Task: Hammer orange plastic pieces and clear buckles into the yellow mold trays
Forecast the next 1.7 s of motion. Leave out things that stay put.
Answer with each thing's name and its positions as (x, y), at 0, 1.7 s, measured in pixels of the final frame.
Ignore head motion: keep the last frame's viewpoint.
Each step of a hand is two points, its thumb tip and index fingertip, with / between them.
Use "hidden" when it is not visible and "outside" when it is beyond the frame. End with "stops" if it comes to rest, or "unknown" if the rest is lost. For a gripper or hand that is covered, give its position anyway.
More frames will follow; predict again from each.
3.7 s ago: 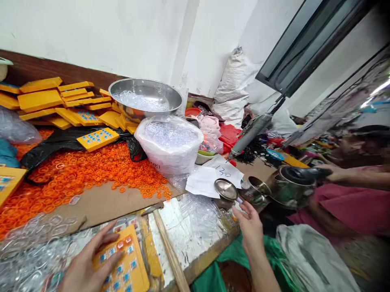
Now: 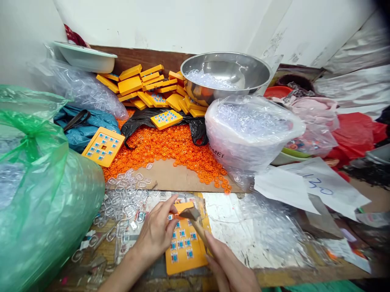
left hand: (174, 215)/(179, 196) (169, 218)/(168, 198)

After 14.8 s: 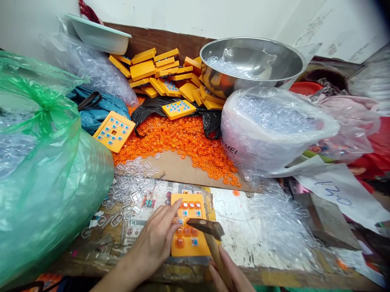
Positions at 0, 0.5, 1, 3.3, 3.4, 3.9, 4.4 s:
yellow mold tray: (189, 225) (189, 225) (190, 226) (188, 260) (189, 262) (203, 273) (200, 245)
wooden-handled hammer: hidden hidden (233, 234) (229, 226) stops
left hand: (171, 221)/(181, 200) (172, 221)/(183, 197) (171, 221)/(181, 196) (194, 267)/(175, 220) (197, 273)/(176, 224) outside/(182, 234) unknown

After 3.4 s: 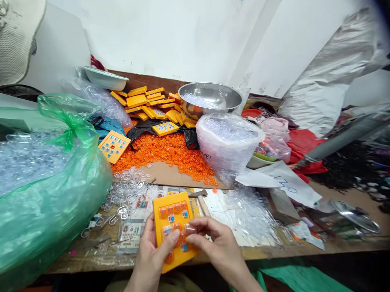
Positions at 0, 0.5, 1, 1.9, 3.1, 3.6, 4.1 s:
yellow mold tray: (175, 230) (186, 237) (185, 223) (183, 206) (187, 192) (187, 198) (186, 199)
small clear plastic buckle: hidden hidden hidden (226, 185) (186, 190) (186, 192) hidden
left hand: (179, 227)/(166, 210) (195, 247)/(171, 219) unknown
right hand: (187, 234)/(187, 225) (197, 250)/(195, 219) (211, 203)/(209, 193) (229, 184)/(230, 185) (193, 195)/(188, 188) (194, 195)/(187, 190) (189, 188)/(199, 188)

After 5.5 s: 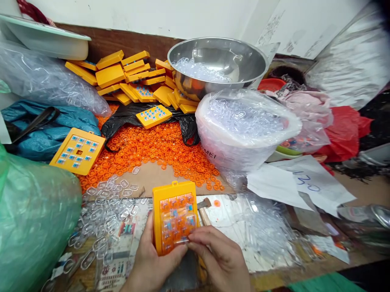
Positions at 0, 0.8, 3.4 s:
yellow mold tray: (175, 217) (173, 236) (170, 238)
wooden-handled hammer: (204, 217) (204, 217) (214, 220)
left hand: (188, 239)/(170, 214) (167, 253)/(158, 222) (157, 219)/(163, 202)
right hand: (193, 243)/(188, 244) (183, 251)/(180, 233) (212, 221)/(211, 203)

